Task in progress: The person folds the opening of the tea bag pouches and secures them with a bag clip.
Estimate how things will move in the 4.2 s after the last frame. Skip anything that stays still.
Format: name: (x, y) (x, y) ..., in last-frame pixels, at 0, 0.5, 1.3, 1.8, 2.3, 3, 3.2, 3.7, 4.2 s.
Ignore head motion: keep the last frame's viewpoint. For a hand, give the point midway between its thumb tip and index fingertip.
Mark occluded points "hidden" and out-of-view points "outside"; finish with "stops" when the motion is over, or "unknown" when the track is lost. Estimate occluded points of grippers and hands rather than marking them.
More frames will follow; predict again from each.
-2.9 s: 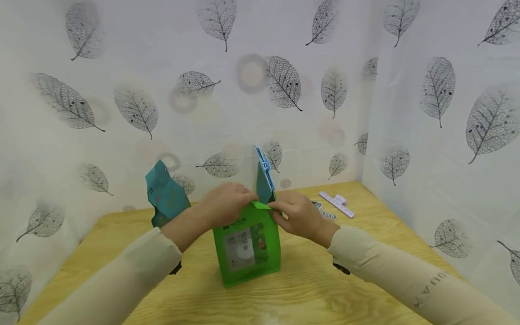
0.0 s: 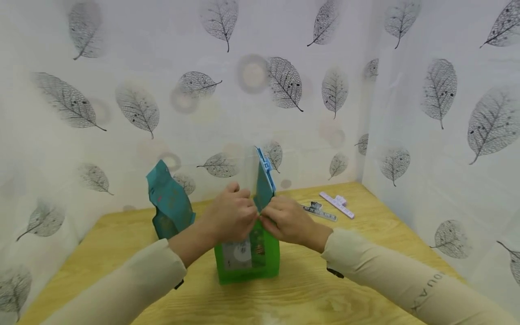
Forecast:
left hand: (250, 218) (254, 216) (243, 209) (241, 215) (254, 217) (258, 220) stops
right hand: (260, 220) (264, 221) (267, 221) (267, 221) (266, 221) (272, 223) (273, 223) (277, 225) (280, 226)

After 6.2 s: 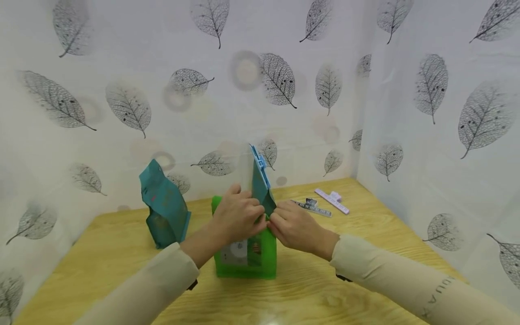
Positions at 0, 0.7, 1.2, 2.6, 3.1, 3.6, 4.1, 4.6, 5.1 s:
left hand: (257, 218) (259, 223) (258, 226) (248, 212) stops
right hand: (272, 226) (274, 226) (274, 228) (324, 204) (324, 208) (324, 213) (325, 217) (323, 216) (323, 213)

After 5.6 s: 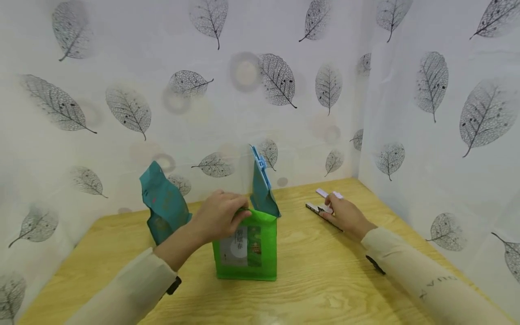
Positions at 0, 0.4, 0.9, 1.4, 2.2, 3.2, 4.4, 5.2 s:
black and white patterned bag clip: (323, 216) (326, 212) (315, 200) (296, 202) (285, 218) (265, 213) (258, 212) (256, 215)
left hand: (249, 216) (248, 216) (249, 218) (249, 215) (250, 217) (251, 210) (248, 218) (237, 206)
right hand: (324, 212) (326, 211) (319, 203) (302, 203) (290, 214) (268, 213) (269, 225) (272, 235)

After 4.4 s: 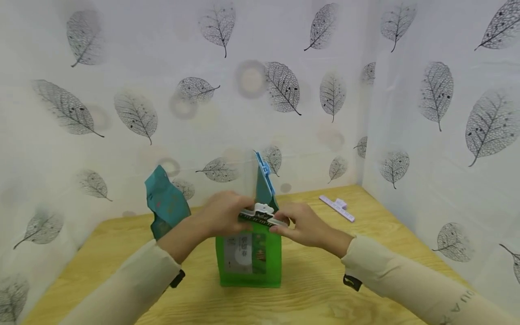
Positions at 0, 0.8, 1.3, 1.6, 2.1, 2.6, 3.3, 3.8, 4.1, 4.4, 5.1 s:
bright green tea pouch: (249, 251) (249, 251) (249, 247) (248, 244) (247, 241) (248, 233) (247, 227) (248, 220) (246, 218) (247, 215) (247, 212)
black and white patterned bag clip: (262, 216) (260, 219) (258, 216) (253, 216) (250, 213) (246, 204) (247, 199) (248, 193) (246, 191) (248, 188) (249, 187)
left hand: (252, 222) (242, 210) (236, 232) (249, 242) (249, 243) (238, 243) (241, 238) (239, 235) (238, 230) (239, 236) (240, 247)
right hand: (273, 229) (276, 239) (273, 236) (268, 239) (259, 250) (256, 253) (251, 244) (257, 243) (255, 242) (257, 241) (256, 245)

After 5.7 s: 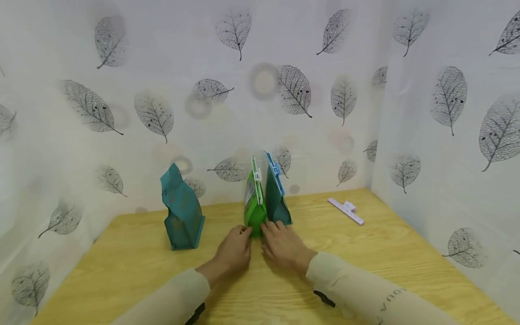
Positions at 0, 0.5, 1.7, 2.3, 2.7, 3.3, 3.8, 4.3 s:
crumpled teal tea pouch: (182, 209) (182, 209) (182, 209) (182, 209) (183, 207) (183, 206) (188, 209) (197, 214)
left hand: (250, 235) (251, 236) (247, 239) (206, 233) (181, 228) (176, 221) (180, 224) (190, 229)
right hand: (262, 235) (257, 238) (266, 243) (283, 239) (305, 238) (317, 235) (312, 230) (302, 230)

